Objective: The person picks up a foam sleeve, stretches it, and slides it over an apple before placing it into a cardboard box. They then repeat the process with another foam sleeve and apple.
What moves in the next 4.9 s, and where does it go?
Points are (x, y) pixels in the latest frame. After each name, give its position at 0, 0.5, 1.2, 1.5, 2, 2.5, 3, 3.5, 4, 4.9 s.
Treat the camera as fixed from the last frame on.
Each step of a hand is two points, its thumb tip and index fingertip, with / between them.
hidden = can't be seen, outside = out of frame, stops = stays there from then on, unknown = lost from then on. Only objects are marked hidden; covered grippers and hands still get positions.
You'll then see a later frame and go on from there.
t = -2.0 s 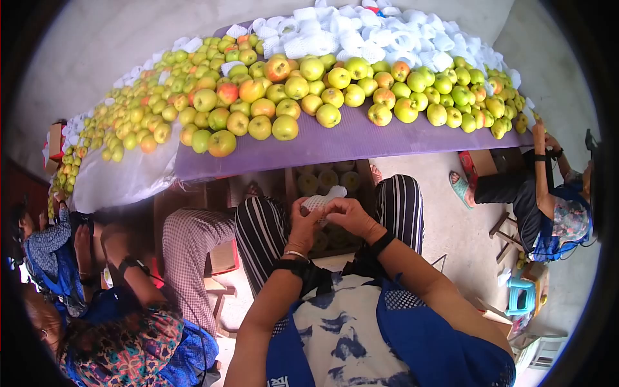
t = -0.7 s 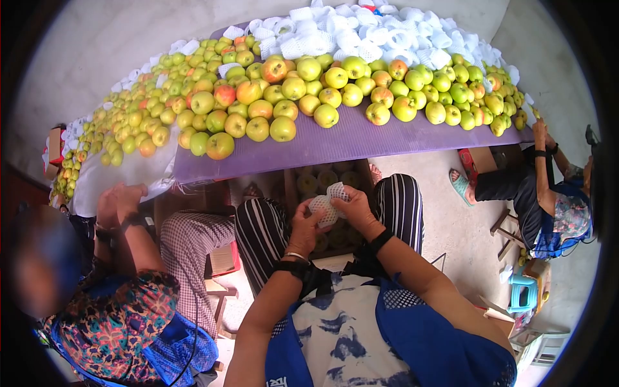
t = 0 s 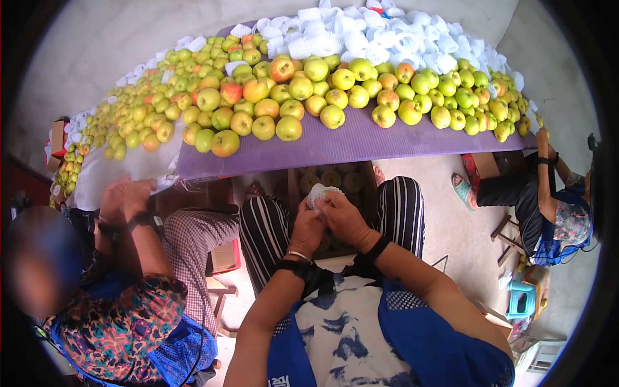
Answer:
white foam net sleeve: (320, 196) (316, 200) (332, 215) (328, 208) (319, 206) (318, 210) (337, 200) (344, 198) hidden hidden
yellow-green apple: (318, 203) (318, 201) (336, 214) (327, 204) (317, 201) (318, 206) (342, 198) (346, 200) hidden hidden
left hand: (315, 205)/(319, 193) (303, 203)/(311, 190) (323, 212)/(327, 200) (311, 205)/(320, 195) (300, 202)/(314, 194) (302, 204)/(317, 197) (300, 206)/(313, 210) (282, 204)/(295, 206) (287, 197)/(299, 199) (298, 138)/(298, 136)
right hand: (327, 213)/(321, 204) (334, 214)/(338, 206) (342, 194)/(336, 196) (343, 199)/(336, 195) (336, 211)/(332, 203) (340, 211)/(341, 195) (339, 209)/(340, 184) (341, 201)/(351, 188) (326, 196)/(331, 194) (327, 205)/(331, 201)

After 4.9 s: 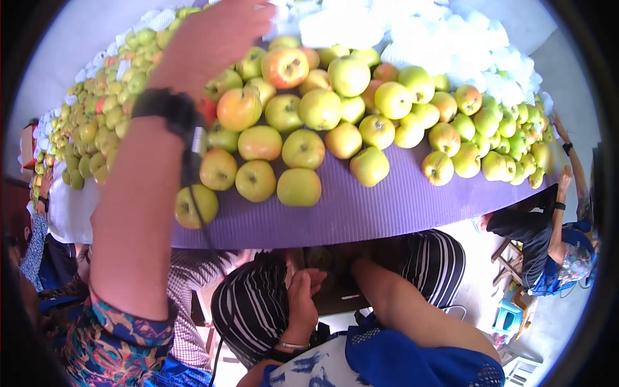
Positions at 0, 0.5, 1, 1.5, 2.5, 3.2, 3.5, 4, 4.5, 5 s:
white foam net sleeve: hidden hidden hidden (401, 53) (351, 290) (355, 284) (356, 285) (346, 289) (359, 283) (342, 299)
left hand: (311, 200)/(310, 187) (333, 16)/(363, 13) (322, 268)/(332, 269) (313, 263)/(324, 263) (338, 299)/(344, 281) (337, 291)/(327, 295) (335, 290)/(326, 296) (339, 286)/(332, 286) (341, 289)/(350, 287) (340, 295)/(340, 280)
right hand: (332, 237)/(336, 231) (331, 244)/(333, 235) (465, 123)/(463, 117) (400, 58)/(403, 45) (364, 295)/(360, 277) (373, 277)/(380, 275) (378, 277)/(384, 274) (357, 287)/(362, 276) (381, 277)/(379, 273) (367, 305)/(364, 273)

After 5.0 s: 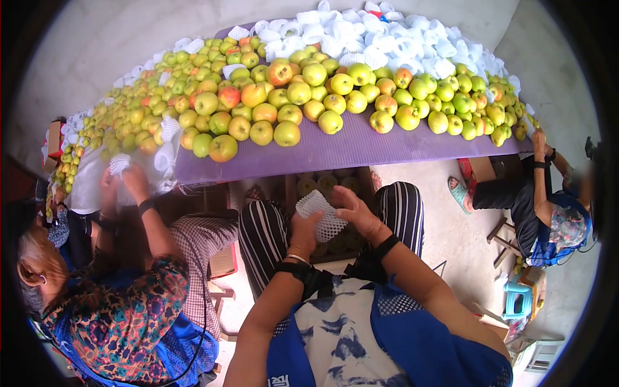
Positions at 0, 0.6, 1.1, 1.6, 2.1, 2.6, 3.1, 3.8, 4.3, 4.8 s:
white foam net sleeve: (321, 215) (320, 218) (320, 225) (318, 225) (315, 225) (312, 224) (328, 222) (321, 221) (322, 219) (318, 213)
yellow-green apple with red blush: (381, 121) (381, 121) (381, 121) (381, 121) (381, 121) (381, 121) (381, 121) (381, 121) (378, 122) (370, 132)
left hand: (319, 211)/(319, 203) (322, 212)/(321, 206) (309, 203)/(314, 210) (327, 211)/(327, 227) (318, 210)/(320, 228) (284, 204)/(301, 213) (322, 222)/(322, 216) (304, 212)/(305, 213) stops
right hand: (338, 211)/(335, 193) (321, 239)/(321, 234) (318, 239)/(320, 234) (311, 235)/(313, 231) (309, 230)/(312, 225) (312, 234)/(316, 229) (331, 229)/(335, 230) (357, 173)/(367, 162) (382, 121)/(391, 117) (367, 141)/(377, 121)

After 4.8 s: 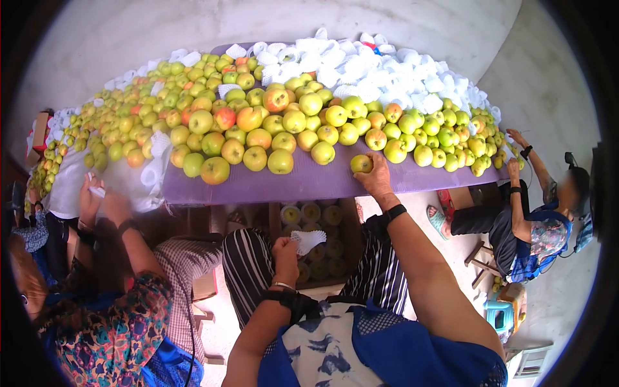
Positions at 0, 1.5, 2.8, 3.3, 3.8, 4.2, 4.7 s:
white foam net sleeve: (308, 241) (319, 244) (315, 243) (315, 235) (319, 239) stops
yellow-green apple with red blush: (362, 164) (323, 242) (315, 242) (311, 240) (314, 244) stops
left hand: (295, 240)/(294, 240) (309, 241)/(306, 242) (314, 243)/(305, 234) (314, 241)/(303, 231) (309, 240)/(309, 235) (310, 239)/(309, 231) (320, 245)/(313, 236)
right hand: (358, 173)/(368, 154) (323, 249)/(320, 237) (329, 238)/(328, 235) (328, 243)/(325, 236) (332, 231)/(336, 229) (326, 236)/(327, 231) (325, 240)/(326, 231)

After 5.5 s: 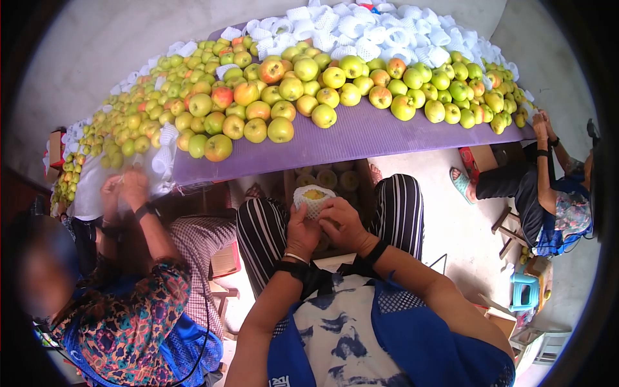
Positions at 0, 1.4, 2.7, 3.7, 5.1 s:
white foam net sleeve: (312, 201) (323, 208) (328, 203) (321, 216) hidden
yellow-green apple with red blush: (312, 199) (328, 205) (329, 200) (321, 213) hidden
left hand: (304, 204)/(307, 192) (322, 218)/(315, 198) (323, 214)/(320, 195) (315, 209)/(316, 204) (296, 199)/(298, 199)
right hand: (324, 222)/(324, 214) (338, 205)/(337, 193) (333, 204)/(336, 186) (326, 228)/(324, 188) (340, 210)/(346, 210)

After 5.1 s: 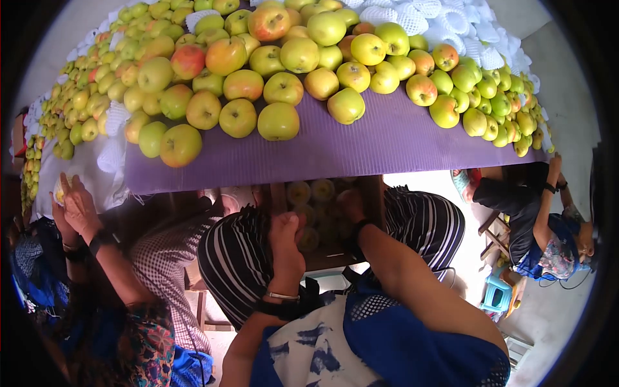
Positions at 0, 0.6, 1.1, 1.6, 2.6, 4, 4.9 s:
white foam net sleeve: (378, 16) (378, 16) (378, 16) (378, 16) (378, 16) (357, 140) (337, 223)
left hand: (293, 219)/(295, 216) (300, 221)/(303, 216) (308, 221)/(312, 217) (310, 223)/(314, 218) (317, 223)/(321, 222) (295, 221)/(306, 220) (330, 237)/(322, 227)
right hand: (333, 203)/(340, 203) (336, 193)/(339, 192) (333, 188)/(337, 184) (334, 192)/(339, 186) (358, 197)/(361, 200) (405, 142)/(394, 137) (341, 231)/(341, 219)

